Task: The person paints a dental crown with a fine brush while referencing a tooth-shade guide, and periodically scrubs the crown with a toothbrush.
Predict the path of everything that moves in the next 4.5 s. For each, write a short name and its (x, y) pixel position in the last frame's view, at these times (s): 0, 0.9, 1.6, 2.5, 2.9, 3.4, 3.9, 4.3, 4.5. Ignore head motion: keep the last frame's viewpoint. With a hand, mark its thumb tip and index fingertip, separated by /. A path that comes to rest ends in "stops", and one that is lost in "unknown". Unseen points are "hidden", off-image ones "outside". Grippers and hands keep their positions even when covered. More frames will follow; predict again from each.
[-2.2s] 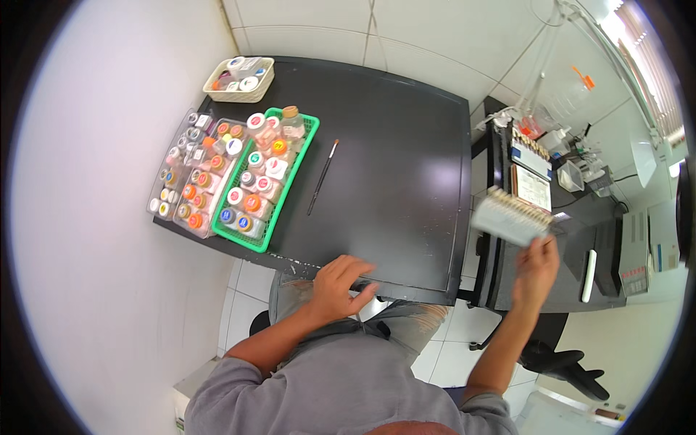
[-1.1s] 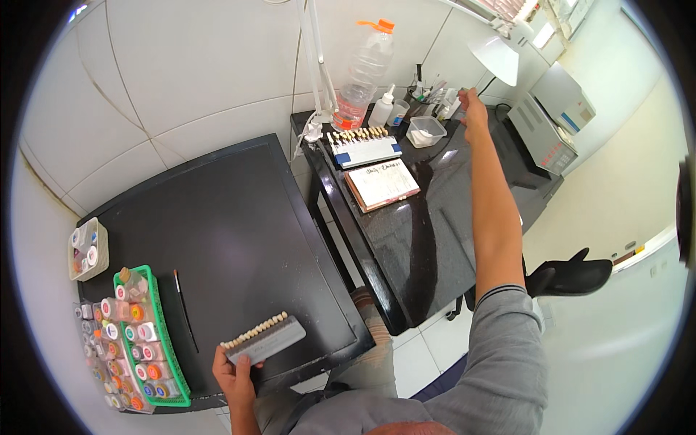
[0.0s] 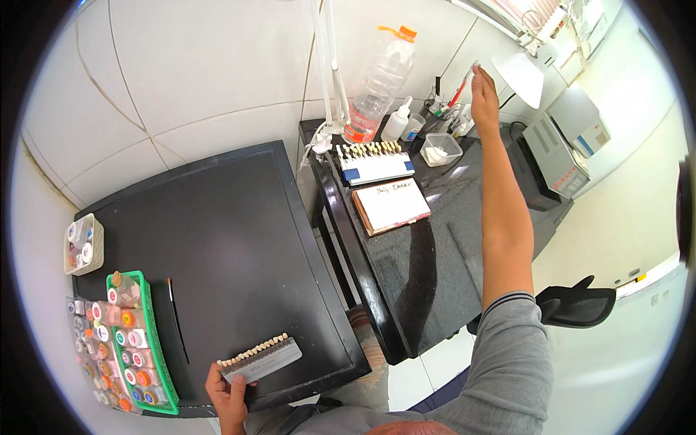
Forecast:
grey VITA tooth-shade guide: (261, 360) (243, 386) (227, 398) (236, 396) (238, 393) (245, 390) (238, 396) stops
red-handled toothbrush: (460, 89) (266, 285) (232, 319) (258, 329) stops
tooth shade tab on a metal stem: hidden hidden hidden hidden (208, 349) (246, 365) (233, 378) (226, 372) (222, 370)
left hand: (239, 373)/(235, 365) (229, 373)/(237, 365) (218, 381)/(224, 372) (228, 378)/(229, 371) (227, 374)/(217, 363) (232, 372)/(215, 359) (231, 385)/(231, 377) (229, 378)/(225, 370) (225, 377)/(223, 369)
right hand: (475, 76)/(474, 67) (279, 286)/(259, 279) (234, 315)/(226, 310) (209, 358)/(216, 353) (210, 342)/(210, 338) (245, 363)/(240, 359) (235, 378)/(226, 374) (294, 295)/(292, 281) (291, 290)/(292, 276)

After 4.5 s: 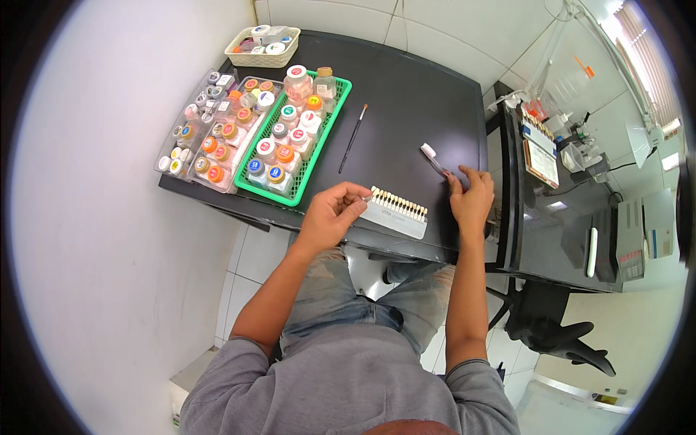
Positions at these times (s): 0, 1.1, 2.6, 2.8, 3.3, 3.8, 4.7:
red-handled toothbrush: (446, 173) (446, 173) (446, 173) (446, 173) (452, 170) (385, 244) (448, 190)
fine black paintbrush: (352, 138) (442, 181) (424, 220) (457, 214) (468, 176) (406, 250) (464, 200)
tooth shade tab on a metal stem: (368, 197) (369, 202) (365, 211) (367, 207) (370, 203) (366, 206) (369, 200)
right hand: (455, 177)/(462, 168) (443, 178)/(444, 173) (418, 220)/(409, 219) (453, 206)/(448, 202) (464, 186)/(470, 182) (417, 260)/(414, 254) (462, 202)/(468, 201)

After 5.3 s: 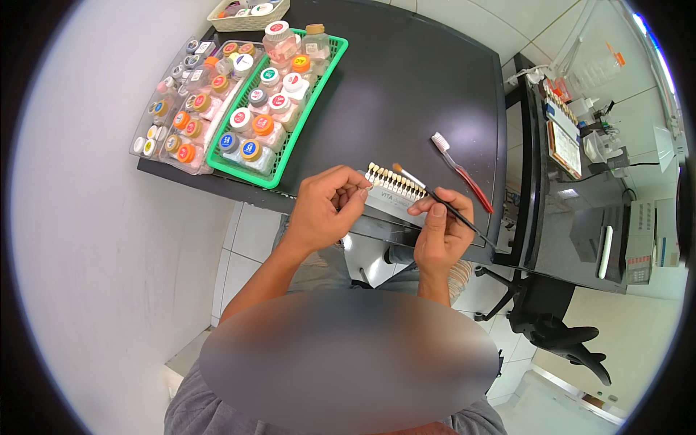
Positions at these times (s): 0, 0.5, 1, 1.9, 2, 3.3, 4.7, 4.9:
fine black paintbrush: (443, 203) (438, 217) (445, 221) (477, 129) (476, 129) (471, 119) (464, 116) (464, 116)
tooth shade tab on a metal stem: (368, 188) (371, 190) (370, 194) (397, 131) stops
left hand: (362, 193)/(364, 190) (362, 196)/(364, 193) (360, 199)/(363, 195) (386, 137)/(382, 135) (387, 138)/(383, 136) (395, 139)/(394, 138) (390, 139)/(389, 135) (390, 137)/(390, 134)
right hand: (440, 207)/(437, 193) (417, 209)/(416, 201) (424, 214)/(424, 203) (456, 123)/(455, 121) (454, 123)/(453, 121) (438, 113)/(444, 118) stops

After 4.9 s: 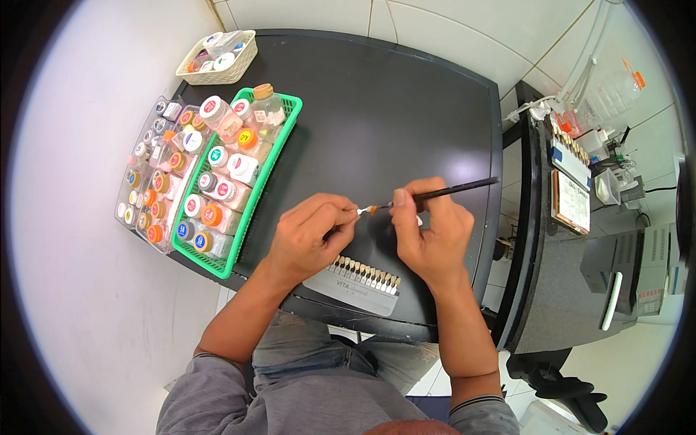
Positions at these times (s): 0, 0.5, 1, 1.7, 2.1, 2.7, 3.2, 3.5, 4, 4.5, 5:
red-handled toothbrush: (424, 238) (424, 238) (424, 238) (424, 238) (424, 238) (443, 247) (364, 219) (346, 219) (344, 216) (349, 205) (338, 213)
fine black paintbrush: (435, 194) (437, 200) (438, 197) (433, 199) (490, 161) (458, 244) (387, 204) (369, 196) (372, 188) (379, 181) (370, 183)
tooth shade tab on a metal stem: (362, 211) (365, 212) (364, 210) (353, 209) (350, 196) (338, 274) (330, 329) stops
left hand: (351, 216)/(347, 216) (352, 218)/(355, 214) (351, 218)/(354, 214) (347, 214)/(344, 213) (334, 198)/(335, 197) (318, 319)/(319, 322) (324, 318)/(325, 319) (325, 318)/(325, 321) (323, 316)/(324, 321) (323, 316)/(323, 320) (323, 316)/(329, 316)
right hand: (399, 191)/(406, 197) (392, 195)/(401, 201) (393, 193)/(402, 197) (396, 194)/(402, 199) (466, 165)/(461, 162) (454, 259)/(462, 248) (399, 203)/(375, 208) (383, 198)/(357, 207) (384, 195)/(359, 199) (388, 197)/(362, 199) (381, 199)/(359, 202)

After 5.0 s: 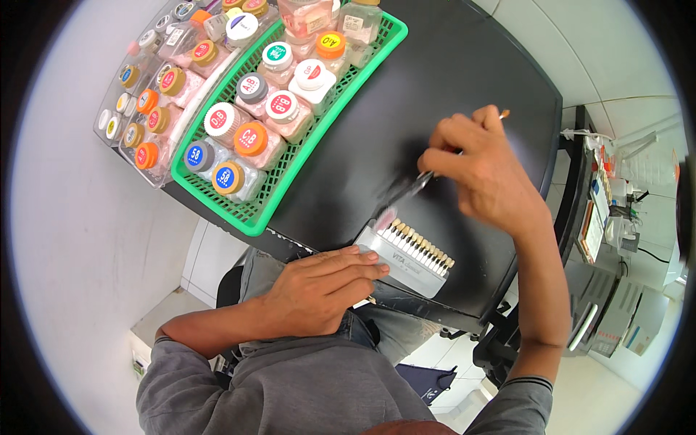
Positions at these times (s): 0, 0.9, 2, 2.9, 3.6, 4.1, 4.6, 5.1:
grey VITA tooth-shade guide: (407, 259) (407, 259) (407, 259) (407, 259) (442, 253) stops
red-handled toothbrush: (425, 177) (442, 172) (482, 179) stops
fine black paintbrush: (459, 152) (471, 159) (464, 227) (451, 206) (483, 195) (473, 191) (454, 208) (457, 204)
tooth shade tab on a metal stem: (367, 300) (368, 296) (414, 222) (415, 214) (440, 214) (430, 214) stops
left hand: (357, 288)/(365, 288) (353, 286)/(360, 288) (391, 220)/(384, 209) (369, 257)/(372, 206) (402, 258)/(404, 205) stops
right hand: (462, 173)/(443, 169) (470, 177)/(451, 173) (429, 232)/(435, 209) (432, 211)/(430, 202) (451, 207)/(457, 197) (443, 207)/(446, 196) (444, 214)/(435, 200) (448, 213)/(437, 200)

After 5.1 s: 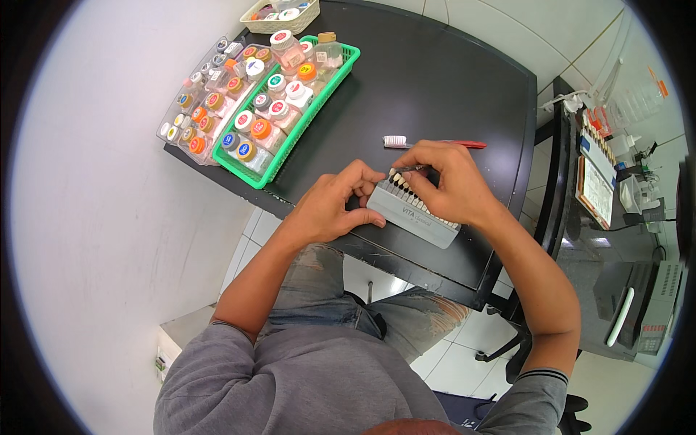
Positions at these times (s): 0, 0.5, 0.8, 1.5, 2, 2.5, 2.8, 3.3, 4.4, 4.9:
fine black paintbrush: (420, 169) (418, 162) (416, 164) (441, 137) (451, 133) (464, 133) (471, 125) (477, 112) (501, 135) (496, 128)
tooth shade tab on a metal stem: hidden hidden hidden (408, 162) (419, 149) (438, 145) (433, 127) (412, 95) (427, 131) (425, 134)
left hand: (386, 225)/(379, 182) (386, 225)/(379, 183) (386, 228)/(381, 183) (384, 226)/(385, 179) (413, 158)/(411, 144) (430, 153)/(430, 152) (424, 135)/(424, 134) (413, 111)/(415, 105) (424, 141)/(427, 141) (422, 142)/(425, 143)
right hand: (413, 177)/(401, 168) (406, 176)/(410, 171) (401, 180)/(410, 182) (422, 145)/(429, 152) (430, 140)/(435, 144) (448, 139)/(452, 143) (453, 129)/(457, 126) (480, 125)/(476, 109) (467, 119)/(472, 118) (463, 120)/(467, 124)

